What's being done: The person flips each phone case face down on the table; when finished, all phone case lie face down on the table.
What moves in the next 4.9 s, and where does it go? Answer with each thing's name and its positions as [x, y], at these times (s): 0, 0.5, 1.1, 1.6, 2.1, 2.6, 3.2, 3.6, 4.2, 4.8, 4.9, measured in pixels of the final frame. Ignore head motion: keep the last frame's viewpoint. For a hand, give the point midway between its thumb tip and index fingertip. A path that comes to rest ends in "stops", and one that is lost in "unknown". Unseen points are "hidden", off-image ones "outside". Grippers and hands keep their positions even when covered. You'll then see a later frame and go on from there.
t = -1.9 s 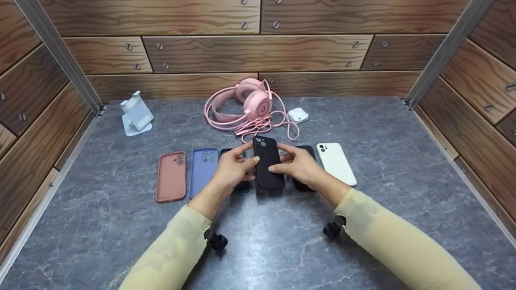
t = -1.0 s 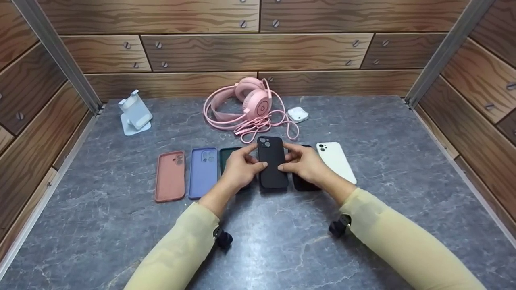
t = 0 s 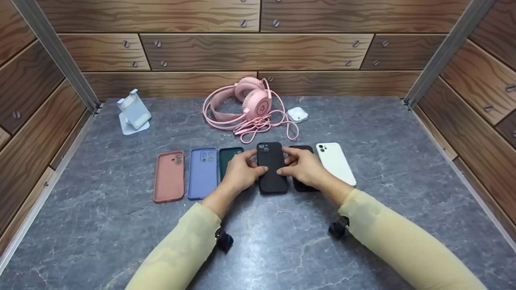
left hand: [269, 161] [269, 162] [270, 164] [267, 159] [236, 155] [233, 164] [233, 166] [232, 166] [230, 164] [234, 157] [235, 156]
right hand: [287, 163] [287, 163] [287, 164] [288, 162] [272, 159] [254, 163] [251, 170] stops

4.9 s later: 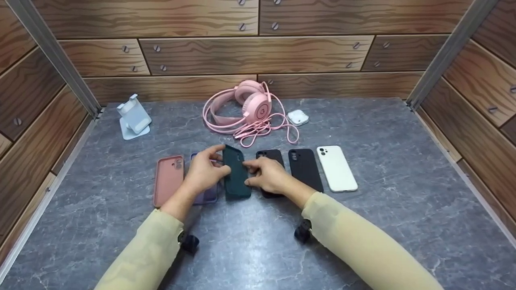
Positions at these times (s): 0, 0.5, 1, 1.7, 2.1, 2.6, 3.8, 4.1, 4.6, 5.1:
dark green phone case: [236, 172] [238, 170] [236, 173] [239, 171] [241, 172] [244, 172] [248, 169] [248, 167] [241, 167] [242, 171]
left hand: [235, 160] [239, 165] [235, 168] [244, 169] [252, 171] [256, 172] [253, 169] [249, 164] [241, 161] [243, 164]
right hand: [251, 175] [252, 175] [252, 169] [249, 159] [250, 158] [253, 158] [261, 155] [261, 154] [260, 158] [259, 163]

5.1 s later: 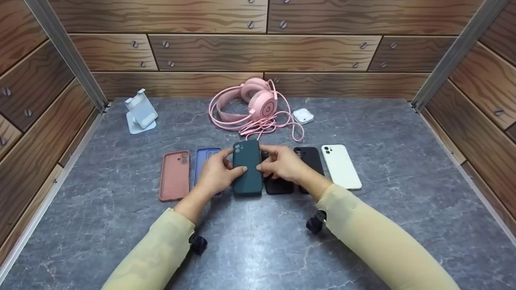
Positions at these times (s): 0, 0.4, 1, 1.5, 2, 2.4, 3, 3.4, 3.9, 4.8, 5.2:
left hand: [248, 161] [247, 161] [246, 163] [247, 164] [247, 167] [247, 167] [246, 164] [227, 155] [209, 159] [209, 167] [209, 167]
right hand: [264, 160] [263, 161] [262, 163] [263, 165] [263, 167] [264, 167] [264, 166] [260, 159] [237, 164] [226, 173] [226, 174]

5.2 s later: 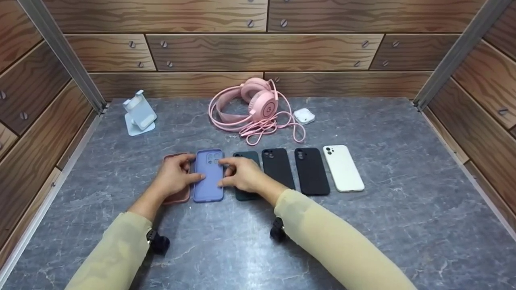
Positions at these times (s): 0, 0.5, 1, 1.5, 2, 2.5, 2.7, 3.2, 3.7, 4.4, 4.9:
lavender blue phone case: [209, 175] [209, 175] [209, 175] [211, 172] [212, 169] [210, 170] [210, 170] [213, 171] [216, 171] [219, 171] [221, 171]
left hand: [209, 169] [208, 169] [207, 167] [209, 161] [212, 158] [210, 158] [213, 158] [220, 161] [225, 163] [228, 164] [231, 165]
right hand: [226, 176] [226, 176] [227, 176] [228, 177] [229, 176] [226, 162] [225, 160] [226, 156] [227, 155] stops

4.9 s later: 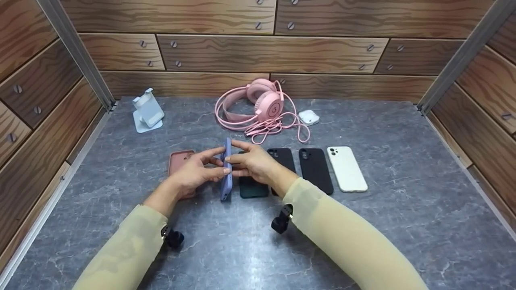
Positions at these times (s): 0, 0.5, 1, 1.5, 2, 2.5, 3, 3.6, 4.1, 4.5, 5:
left hand: [237, 162] [237, 162] [228, 160] [221, 162] [220, 163] [220, 164] [220, 166] [223, 169] [222, 168] [199, 159] [183, 164]
right hand: [236, 154] [240, 153] [242, 150] [241, 156] [239, 161] [239, 163] [239, 165] [239, 167] [240, 167] [237, 162] [219, 159]

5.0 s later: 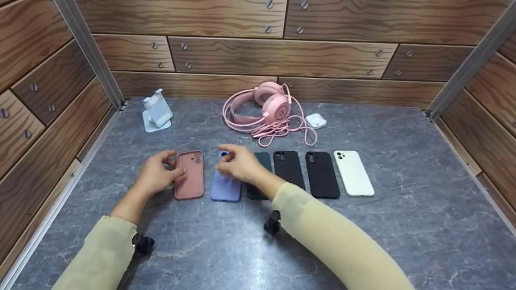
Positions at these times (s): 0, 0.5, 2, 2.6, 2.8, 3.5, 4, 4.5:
dusty pink phone case: [189, 174] [189, 174] [190, 173] [195, 168] [195, 167] [198, 167] [204, 167] [207, 167]
left hand: [190, 164] [192, 168] [191, 165] [199, 155] [201, 155] [205, 158] [212, 164] [217, 167]
right hand: [226, 160] [211, 166] [209, 174] [211, 175] [211, 175] [218, 160] [219, 154] [218, 153]

